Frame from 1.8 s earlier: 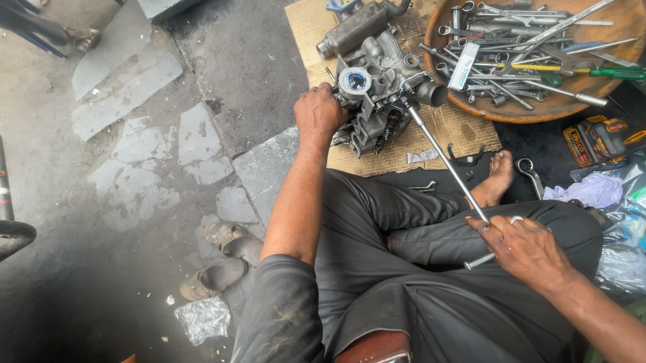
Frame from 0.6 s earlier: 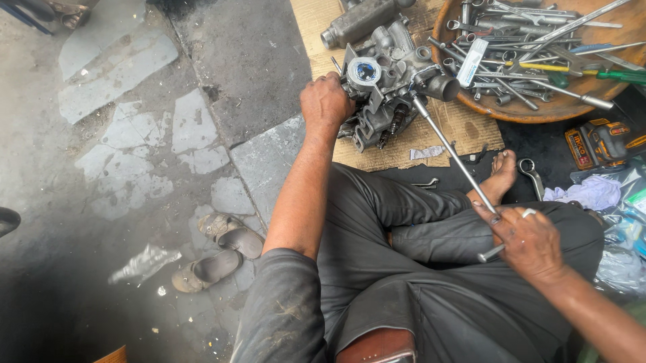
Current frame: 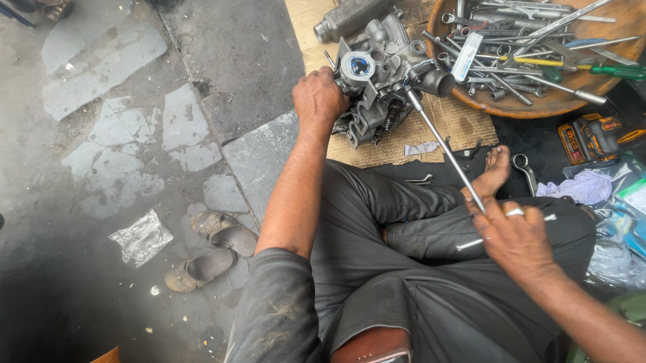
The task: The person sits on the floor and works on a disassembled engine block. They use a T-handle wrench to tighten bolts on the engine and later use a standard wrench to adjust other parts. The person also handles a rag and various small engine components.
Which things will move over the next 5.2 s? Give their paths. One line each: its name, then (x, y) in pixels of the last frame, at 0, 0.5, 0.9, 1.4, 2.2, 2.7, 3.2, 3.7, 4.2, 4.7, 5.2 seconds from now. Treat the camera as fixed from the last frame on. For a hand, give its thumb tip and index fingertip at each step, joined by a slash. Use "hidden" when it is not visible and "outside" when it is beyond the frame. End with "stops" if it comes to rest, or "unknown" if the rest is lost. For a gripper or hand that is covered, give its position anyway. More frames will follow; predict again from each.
T-handle socket wrench: (449, 154) (450, 158) (451, 161) (447, 161) (422, 173) (419, 185) (420, 192) (412, 196) (399, 194) (418, 189) (426, 195)
metal engine block: (385, 81) (387, 80) (386, 82) (380, 80) (377, 84) (380, 88) (384, 87) (382, 92) (375, 95) stops
left hand: (342, 98)/(326, 82) (342, 96)/(329, 81) (341, 99)/(328, 85) (335, 96)/(323, 85) (331, 97)/(318, 84) (330, 95)/(323, 84) (338, 96)/(328, 80) (332, 99)/(322, 87) (331, 97)/(322, 84) (337, 102)/(327, 72) (336, 103)/(321, 60)
right hand: (489, 222)/(474, 200) (461, 224)/(481, 216) (460, 232)/(487, 233) (461, 241)/(476, 238) (432, 262)/(449, 254) (422, 276)/(420, 217) (419, 269)/(441, 265) (414, 281)/(426, 276) (401, 271)/(413, 255) (414, 267)/(415, 249) (448, 270)/(431, 236)

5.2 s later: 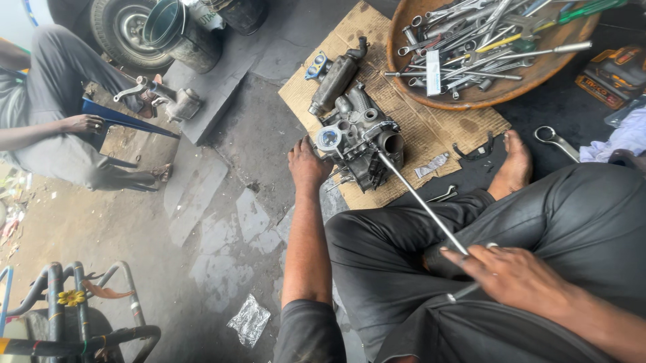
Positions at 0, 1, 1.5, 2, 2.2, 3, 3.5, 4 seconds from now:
T-handle socket wrench: (426, 208) (457, 180) (454, 177) (449, 188) (449, 190) (442, 187) (454, 208) (429, 193)
left hand: (329, 160)/(303, 136) (332, 155)/(313, 137) (332, 153)/(317, 145) (330, 150)/(316, 147) (327, 154)/(315, 152) (329, 151)/(316, 148) stops
right hand: (481, 272)/(444, 245) (513, 239)/(481, 217) (488, 246)/(478, 228) (490, 276)/(497, 265) (501, 280)/(502, 269) (488, 270)/(493, 259) (489, 285)/(518, 283) (455, 274)/(476, 266)

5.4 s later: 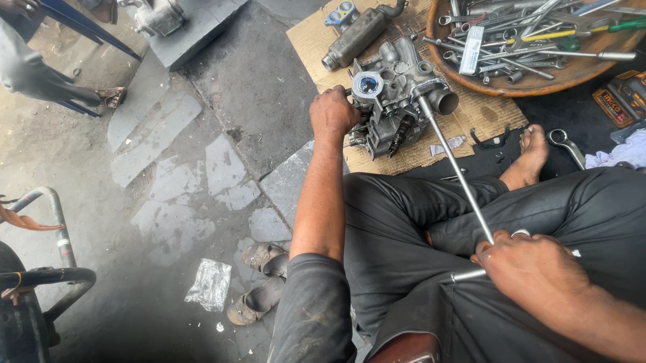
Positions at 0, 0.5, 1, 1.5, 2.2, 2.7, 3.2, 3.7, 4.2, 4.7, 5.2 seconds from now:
T-handle socket wrench: (459, 173) (460, 172) (461, 170) (463, 173) (459, 176) (453, 179) (436, 186) (448, 180) (451, 185) (452, 180) (453, 180)
right hand: (483, 261)/(493, 255) (492, 255)/(497, 248) (503, 248)/(498, 237) (488, 257)/(501, 254) (471, 275)/(486, 264) (473, 275)/(483, 264) (454, 266)/(458, 263) (463, 272)/(478, 265) (463, 268)/(482, 266) (469, 266)/(483, 261) (469, 264)/(485, 261)

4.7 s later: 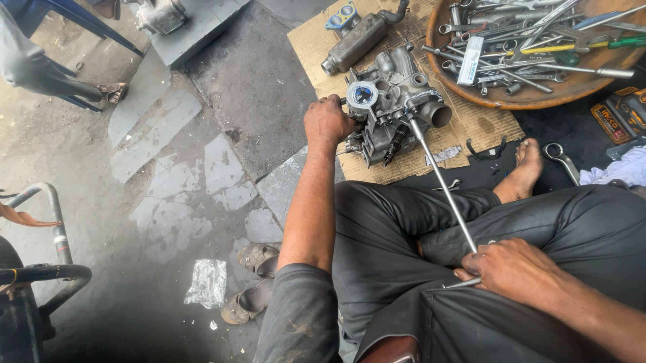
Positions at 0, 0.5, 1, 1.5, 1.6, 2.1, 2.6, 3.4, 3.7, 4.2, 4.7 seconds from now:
T-handle socket wrench: (445, 190) (446, 189) (441, 188) (434, 188) (430, 187) (421, 186) (428, 187) (446, 194) (454, 194) (469, 197) outside
metal engine block: (392, 106) (392, 106) (394, 106) (396, 107) (397, 106) (408, 108) (410, 119) (392, 109) (377, 110) (370, 117) (369, 119)
left hand: (349, 121)/(336, 109) (349, 121)/(336, 110) (349, 120)/(336, 109) (347, 121)/(336, 109) (347, 121)/(336, 109) (347, 123)/(337, 111) (346, 131)/(338, 120) (344, 119)/(337, 106) (347, 125)/(330, 90) stops
right hand: (458, 274)/(472, 270) (458, 273)/(475, 271) (464, 273)/(474, 268) (470, 265)/(477, 264) (474, 262)/(477, 264) (486, 281)/(483, 271) (493, 282)/(483, 278) (482, 286)/(481, 269) (464, 273)/(468, 273) (468, 286)/(473, 283) (580, 280)/(554, 257)

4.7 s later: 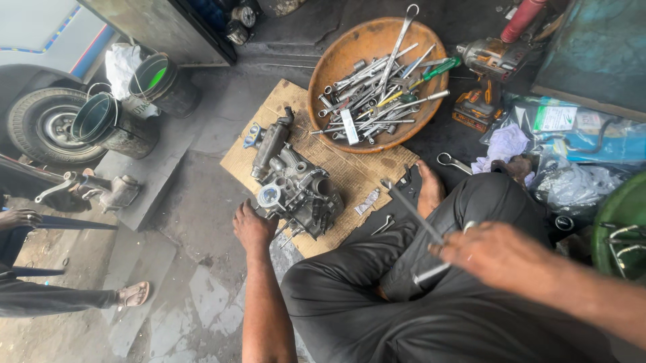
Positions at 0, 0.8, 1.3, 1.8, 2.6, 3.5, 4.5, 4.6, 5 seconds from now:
T-handle socket wrench: (419, 218) (487, 152) (482, 150) (475, 139) stops
pale lavender rag: (503, 147) (503, 147) (503, 147) (496, 141) (480, 205) (456, 218) (541, 190) (549, 190) (494, 142)
left hand: (278, 216)/(246, 200) (285, 231)/(248, 211) (277, 246)/(258, 238) (322, 221)/(364, 202) (362, 232)/(413, 205) (341, 251)/(350, 209) (386, 259)/(379, 237) (375, 246)/(369, 229) (374, 226)/(371, 217)
right hand: (462, 257)/(440, 249) (535, 152)/(522, 152) (533, 143)/(549, 141) (492, 151)/(504, 140) (397, 242)/(392, 220) (384, 282)/(376, 267) (509, 167)/(519, 159) (510, 168)/(519, 159) (439, 165)/(437, 154)

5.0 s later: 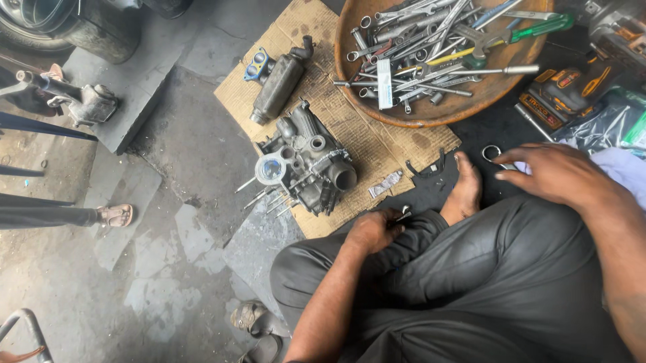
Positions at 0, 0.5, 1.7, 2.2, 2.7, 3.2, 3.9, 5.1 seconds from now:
small white and blue box: (385, 83) (385, 83) (396, 84) (427, 70) stops
offset ring spanner: hidden hidden hidden hidden (392, 91) (403, 65) (409, 134) (396, 122)
left hand: (402, 230)/(400, 215) (403, 226)/(399, 211) (406, 225)/(402, 207) (407, 225)/(403, 207) (405, 224)/(402, 208) (411, 227)/(408, 207) (410, 228)/(406, 207) (270, 207)/(243, 179)
right hand: (505, 178)/(506, 161) (439, 124)/(431, 117) (408, 103)/(394, 97) (408, 103)/(414, 97) (384, 97)/(384, 95) (389, 69)/(397, 57) (383, 152)/(380, 148) (375, 153)/(388, 138)

